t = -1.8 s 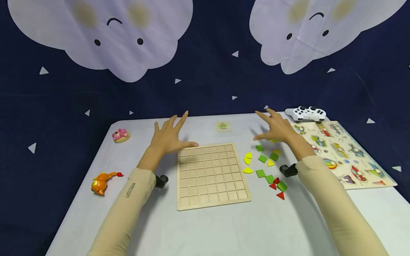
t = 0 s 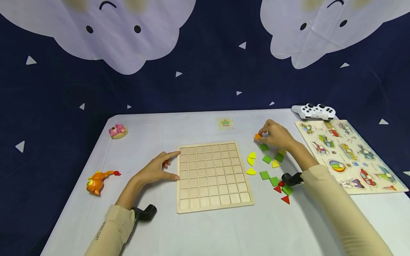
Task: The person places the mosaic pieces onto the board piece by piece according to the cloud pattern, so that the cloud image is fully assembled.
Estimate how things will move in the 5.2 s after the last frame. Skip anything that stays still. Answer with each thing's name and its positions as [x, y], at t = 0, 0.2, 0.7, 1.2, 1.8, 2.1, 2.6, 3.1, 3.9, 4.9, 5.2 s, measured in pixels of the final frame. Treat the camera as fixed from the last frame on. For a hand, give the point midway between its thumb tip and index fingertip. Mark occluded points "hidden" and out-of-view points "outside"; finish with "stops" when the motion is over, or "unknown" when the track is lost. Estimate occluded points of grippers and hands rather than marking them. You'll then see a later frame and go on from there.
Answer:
orange square tile: [258, 137] [248, 139] [224, 147] [212, 154] [209, 155] stops
yellow quarter-circle tile: [252, 155] [252, 155] [252, 155] [252, 155] [252, 155] [252, 155] [252, 155] [252, 155] [251, 155] [228, 151] [213, 152]
right hand: [259, 138] [249, 140] [225, 149] [213, 156] [209, 159] [209, 158] [210, 158] [231, 147] [255, 156] [232, 153] [217, 153]

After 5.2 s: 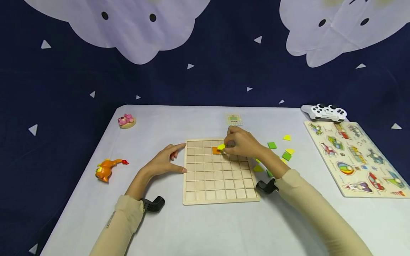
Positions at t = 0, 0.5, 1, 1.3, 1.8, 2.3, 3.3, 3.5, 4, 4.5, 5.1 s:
yellow quarter-circle tile: [221, 147] [209, 150] stops
yellow quarter-circle tile: [258, 161] hidden hidden hidden hidden [256, 159] [245, 152] [231, 152] [208, 155] [201, 158] [200, 159]
right hand: [225, 149] [212, 152] [210, 152] [215, 149] [247, 156] [259, 159] [248, 154] [235, 154] [211, 157] [203, 158] [202, 161]

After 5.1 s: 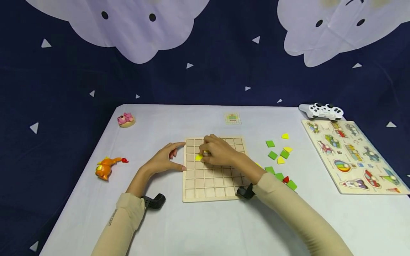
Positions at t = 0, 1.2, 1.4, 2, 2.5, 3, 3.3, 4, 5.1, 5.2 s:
yellow quarter-circle tile: [258, 165] [258, 165] [256, 167] [258, 165] [247, 161] [224, 163] [213, 163] [200, 164] stops
right hand: [201, 159] [255, 166] [258, 168] [260, 168] [250, 165] [228, 165] [216, 165] [203, 167] [217, 153] [226, 148]

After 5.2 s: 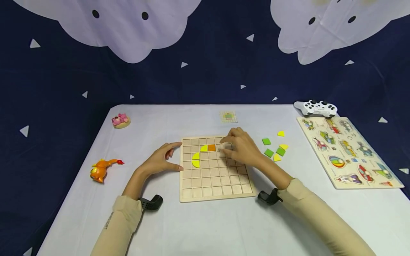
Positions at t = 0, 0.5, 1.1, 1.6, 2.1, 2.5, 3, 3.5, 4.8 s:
yellow quarter-circle tile: [281, 134] [281, 134] [280, 134] [278, 134] [278, 134] [271, 132] [248, 137] [230, 142] [218, 147]
right hand: [222, 147] [270, 128] [286, 133] [281, 137] [280, 136] [273, 134] [249, 139] [231, 145] [221, 151]

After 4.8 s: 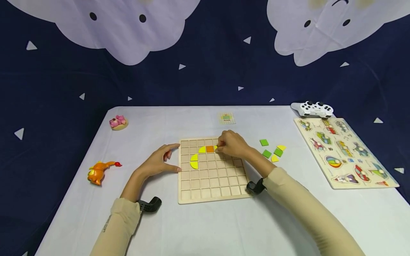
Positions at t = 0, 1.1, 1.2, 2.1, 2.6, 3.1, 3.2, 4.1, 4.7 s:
yellow quarter-circle tile: [282, 148] hidden hidden [283, 148] [273, 145] [252, 147] [246, 149] [227, 154] [226, 154]
right hand: [219, 152] [274, 141] [280, 142] [286, 149] [276, 146] [253, 150] [248, 151] [229, 157] [229, 157]

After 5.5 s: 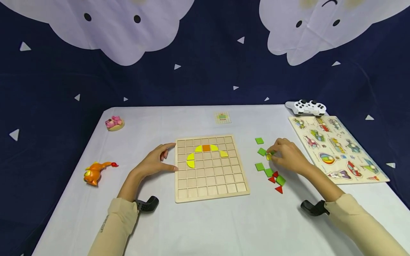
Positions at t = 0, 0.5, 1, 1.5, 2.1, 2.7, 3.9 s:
yellow quarter-circle tile: [269, 156] [270, 157] [270, 159] [268, 159] [268, 158] [267, 157] [229, 161]
right hand: [270, 155] [274, 159] [275, 159] [273, 161] [271, 160] [269, 160] [231, 164]

